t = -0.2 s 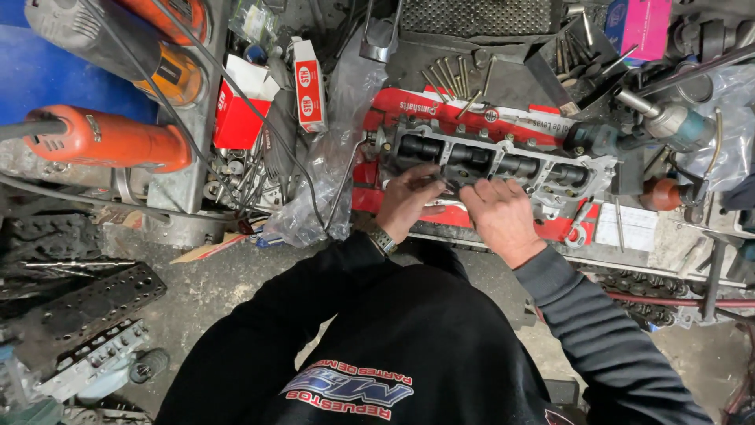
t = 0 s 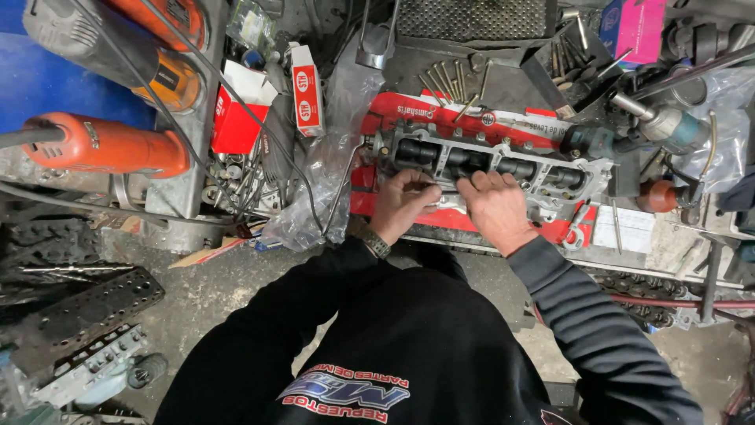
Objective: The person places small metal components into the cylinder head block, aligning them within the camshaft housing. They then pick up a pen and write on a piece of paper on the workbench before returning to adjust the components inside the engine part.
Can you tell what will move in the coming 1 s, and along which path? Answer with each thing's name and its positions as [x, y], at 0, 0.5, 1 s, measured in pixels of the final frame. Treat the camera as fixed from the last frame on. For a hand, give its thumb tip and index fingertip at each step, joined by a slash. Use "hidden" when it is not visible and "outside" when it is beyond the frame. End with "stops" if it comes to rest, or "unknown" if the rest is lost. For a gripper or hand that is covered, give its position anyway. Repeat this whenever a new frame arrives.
small metal rocker arm: [425, 184] [414, 177] [408, 176]
left hand: [438, 187]/[429, 178] [433, 181]/[427, 173] [425, 175]/[425, 172]
right hand: [469, 182]/[466, 188] [459, 169]/[460, 173] [459, 174]/[457, 174]

